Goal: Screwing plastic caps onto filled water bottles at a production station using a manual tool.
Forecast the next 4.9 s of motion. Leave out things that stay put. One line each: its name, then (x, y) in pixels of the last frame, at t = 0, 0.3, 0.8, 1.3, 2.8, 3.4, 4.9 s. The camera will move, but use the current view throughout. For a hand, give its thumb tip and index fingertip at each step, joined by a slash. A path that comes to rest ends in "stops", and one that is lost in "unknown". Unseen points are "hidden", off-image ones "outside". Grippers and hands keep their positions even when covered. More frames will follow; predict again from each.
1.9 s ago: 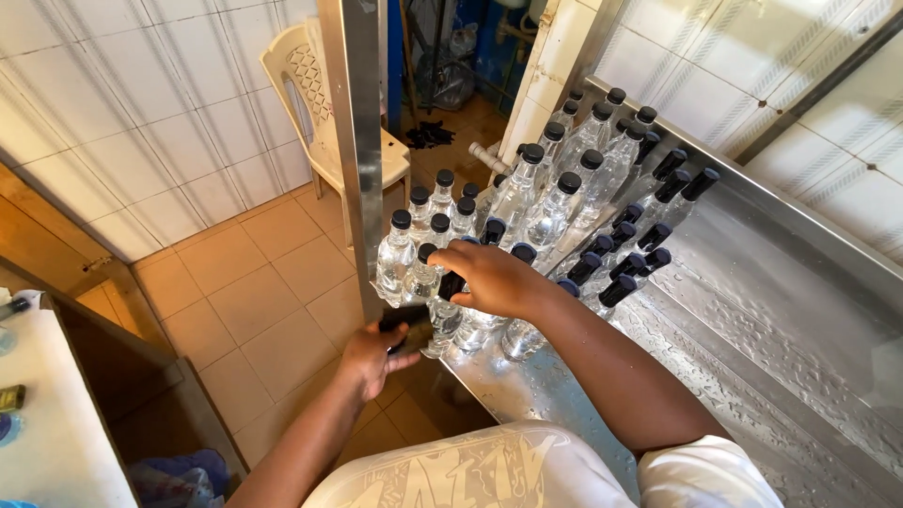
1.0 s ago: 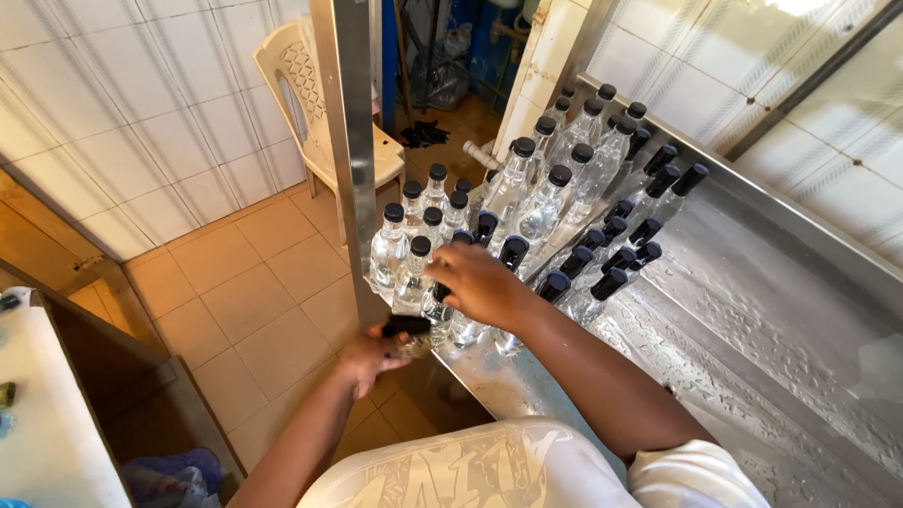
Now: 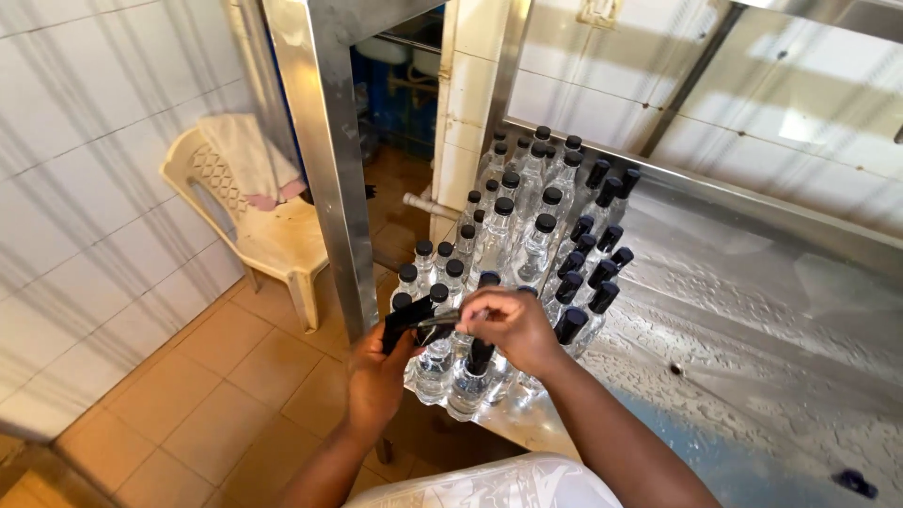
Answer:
stack of black shrink sleeves: (408, 322) (411, 322) (375, 305) (371, 309) (384, 313) (386, 314) (341, 320)
left hand: (410, 331)/(418, 317) (409, 329)/(417, 333) (384, 307)/(381, 301) (376, 308)/(375, 300) (388, 320)/(391, 305) (392, 324)/(392, 309) (343, 323)/(345, 321)
right hand: (459, 325)/(463, 329) (476, 337)/(460, 329) (474, 323)/(466, 316) (447, 342)/(435, 331) (430, 311)/(429, 308) (428, 315)/(434, 275) (407, 318)/(396, 305)

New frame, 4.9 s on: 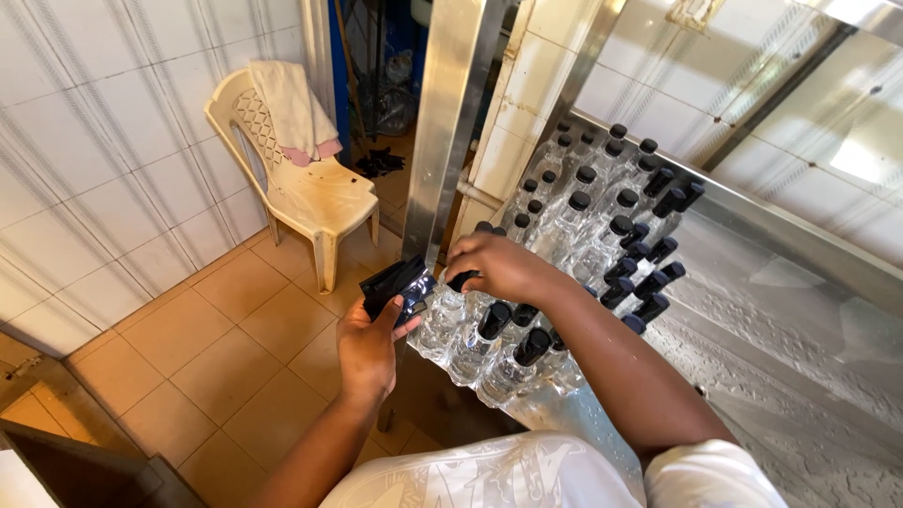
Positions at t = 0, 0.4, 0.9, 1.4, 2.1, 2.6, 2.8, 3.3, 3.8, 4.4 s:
stack of black shrink sleeves: (398, 288) (408, 290) (426, 292) (442, 296) (432, 294) (411, 291) (409, 290) (402, 285) (418, 290) (449, 291)
black shrink sleeve: hidden hidden (446, 281) (464, 288) (517, 279) (500, 272) (501, 269) (487, 286) hidden hidden
black shrink sleeve: hidden hidden hidden hidden hidden hidden hidden hidden (444, 287) (468, 297)
left hand: (400, 291)/(401, 290) (410, 293)/(410, 291) (433, 293)/(431, 286) (449, 302)/(448, 289) (431, 300)/(434, 287) (413, 292)/(416, 285) (411, 291)/(413, 284) (403, 288)/(404, 280) (428, 296)/(423, 285) (451, 302)/(458, 290)
right hand: (460, 296)/(451, 282) (443, 304)/(446, 282) (460, 281)/(463, 276) (483, 287)/(485, 282) (535, 284)/(525, 273) (510, 274)/(504, 265) (505, 255)/(505, 245) (486, 300)/(487, 285) (451, 302)/(462, 283) (476, 304)/(483, 304)

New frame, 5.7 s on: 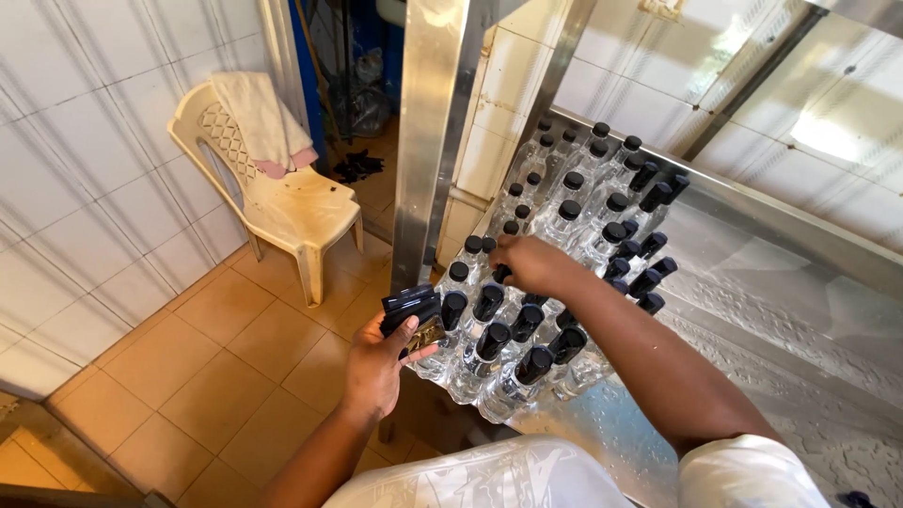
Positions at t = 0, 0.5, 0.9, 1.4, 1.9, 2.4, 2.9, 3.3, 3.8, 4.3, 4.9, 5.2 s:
stack of black shrink sleeves: (412, 313) (418, 313) (433, 309) (430, 312) (401, 315) (390, 318) (388, 317) (385, 316) (354, 301) (272, 226) (334, 162) (384, 161)
black shrink sleeve: hidden hidden (452, 306) (451, 315) (473, 266) (461, 265) (460, 265) (456, 277) stops
black shrink sleeve: hidden hidden hidden hidden hidden hidden hidden hidden hidden hidden (325, 152) (360, 156)
left hand: (419, 315)/(421, 305) (425, 311)/(426, 302) (441, 318)/(444, 299) (433, 320)/(440, 303) (404, 319)/(411, 309) (392, 321)/(400, 313) (391, 320)/(398, 310) (390, 316)/(393, 306) (355, 298)/(356, 290) (271, 230)/(289, 223) (320, 158)/(342, 166) (370, 166)/(387, 165)
right hand: (507, 287)/(499, 274) (482, 268)/(485, 254) (469, 295)/(468, 298) (491, 322)/(469, 305) (493, 265)/(485, 262) (468, 258)/(464, 256) (469, 265)/(464, 254) (465, 287)/(443, 275) (472, 272)/(467, 248) (285, 222)/(300, 218) (349, 172)/(350, 171) (381, 186)/(392, 183)

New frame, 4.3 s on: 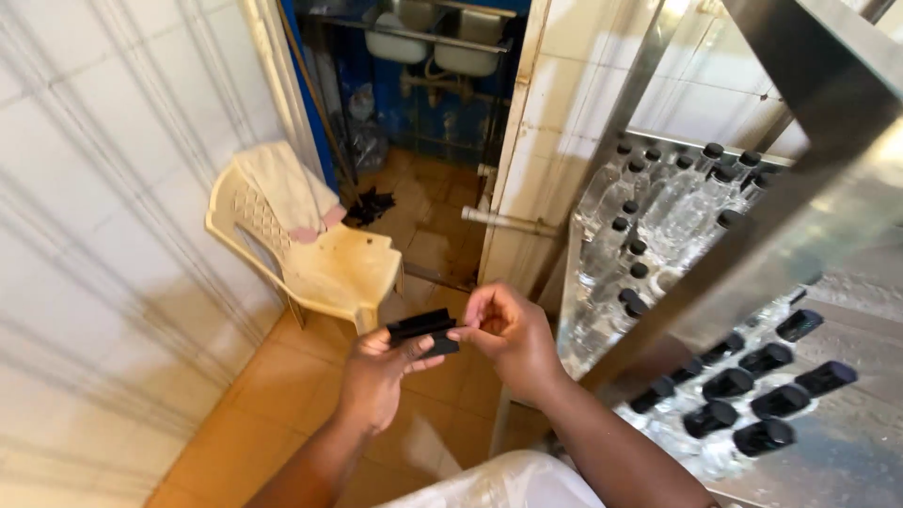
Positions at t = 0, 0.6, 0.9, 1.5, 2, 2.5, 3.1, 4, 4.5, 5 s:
stack of black shrink sleeves: (423, 333) (442, 238) (481, 220) (535, 210) (583, 198) (620, 198) (612, 170) (591, 159) (594, 151) (587, 133)
black shrink sleeve: hidden (452, 239) (478, 232) (624, 336) (630, 274) (614, 319) (615, 288) stops
black shrink sleeve: hidden hidden hidden hidden hidden hidden hidden (596, 164) (593, 150) (677, 163)
left hand: (430, 340)/(433, 323) (431, 238)/(447, 239) (468, 228)/(485, 223) (530, 207)/(540, 215) (577, 195)/(589, 202) (616, 195)/(625, 206) (607, 167)/(613, 177) (587, 159)/(596, 165) (584, 148)/(592, 156) (589, 129)/(594, 137)
right hand: (450, 330)/(472, 324) (470, 248)/(474, 247) (498, 251)/(503, 244) (627, 360)/(640, 360) (641, 279)/(668, 288) (598, 326)/(618, 327) (618, 190)/(621, 192) (605, 165)/(611, 162) (593, 144)/(600, 143) (675, 163)/(682, 166)

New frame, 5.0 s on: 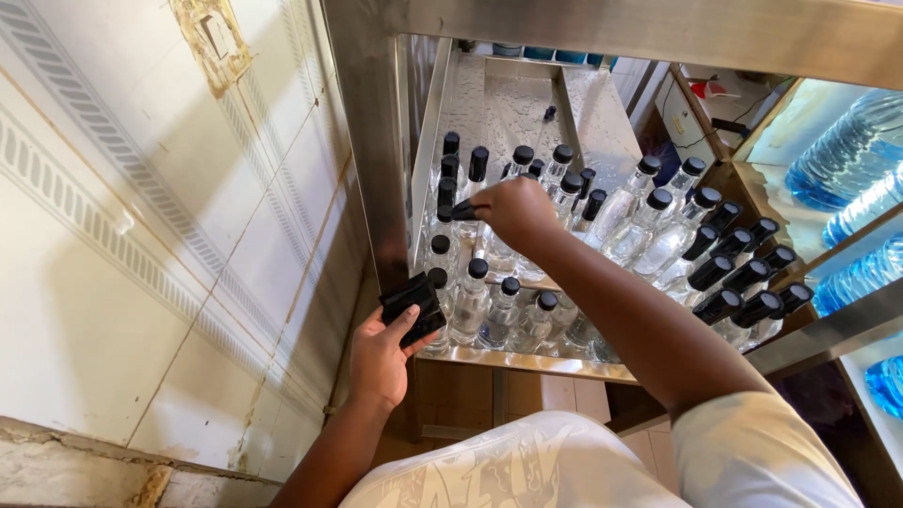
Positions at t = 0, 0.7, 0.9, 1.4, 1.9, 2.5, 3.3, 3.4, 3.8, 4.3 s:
stack of black shrink sleeves: (412, 309) (400, 316) (402, 313) (412, 309) (439, 303) (423, 303) (431, 308) (432, 307) (424, 306) (405, 317)
black shrink sleeve: (463, 210) (448, 203) (444, 207) (446, 219) stops
black shrink sleeve: hidden hidden hidden hidden (463, 291) (445, 303) (456, 306) (455, 305) (465, 308) (443, 238)
left hand: (416, 305)/(415, 300) (401, 305)/(399, 305) (403, 303)/(402, 304) (414, 302)/(412, 303) (443, 310)/(440, 299) (427, 315)/(426, 304) (433, 317)/(437, 305) (434, 317)/(437, 306) (426, 314)/(425, 302) (406, 323)/(398, 314)
right hand: (473, 213)/(473, 207) (443, 217)/(440, 187) (440, 227)/(443, 191) (428, 265)/(434, 248) (473, 290)/(465, 266) (470, 289)/(473, 280) (483, 297)/(479, 291) (483, 295)/(475, 292) (503, 300)/(477, 290) (450, 229)/(443, 227)

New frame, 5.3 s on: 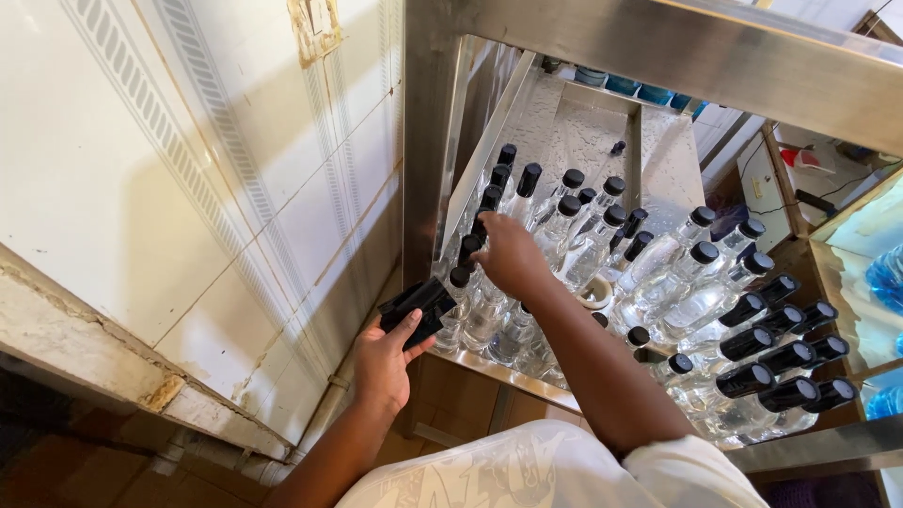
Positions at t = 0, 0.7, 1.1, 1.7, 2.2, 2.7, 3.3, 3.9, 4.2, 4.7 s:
stack of black shrink sleeves: (418, 310) (438, 307) (416, 315) (411, 321) (418, 321) (441, 311) (463, 305) (443, 296) (441, 300) (456, 305)
black shrink sleeve: hidden (458, 301) (492, 288) (463, 268) (459, 280) stops
black shrink sleeve: hidden hidden hidden hidden hidden (459, 315) (482, 308) (524, 278) (521, 267) (517, 272)
left hand: (418, 311)/(412, 307) (445, 314)/(444, 305) (416, 314)/(417, 308) (413, 317)/(413, 313) (419, 314)/(419, 311) (446, 308)/(444, 305) (461, 314)/(465, 304) (439, 302)/(441, 296) (436, 305)/(440, 299) (455, 307)/(459, 300)
right hand: (473, 260)/(482, 223) (466, 304)/(473, 296) (515, 290)/(500, 283) (456, 255)/(468, 236) (454, 303)/(463, 251) (466, 305)/(465, 300) (506, 313)/(499, 308) (536, 280)/(527, 266) (539, 266)/(538, 253) (539, 277)/(537, 261)

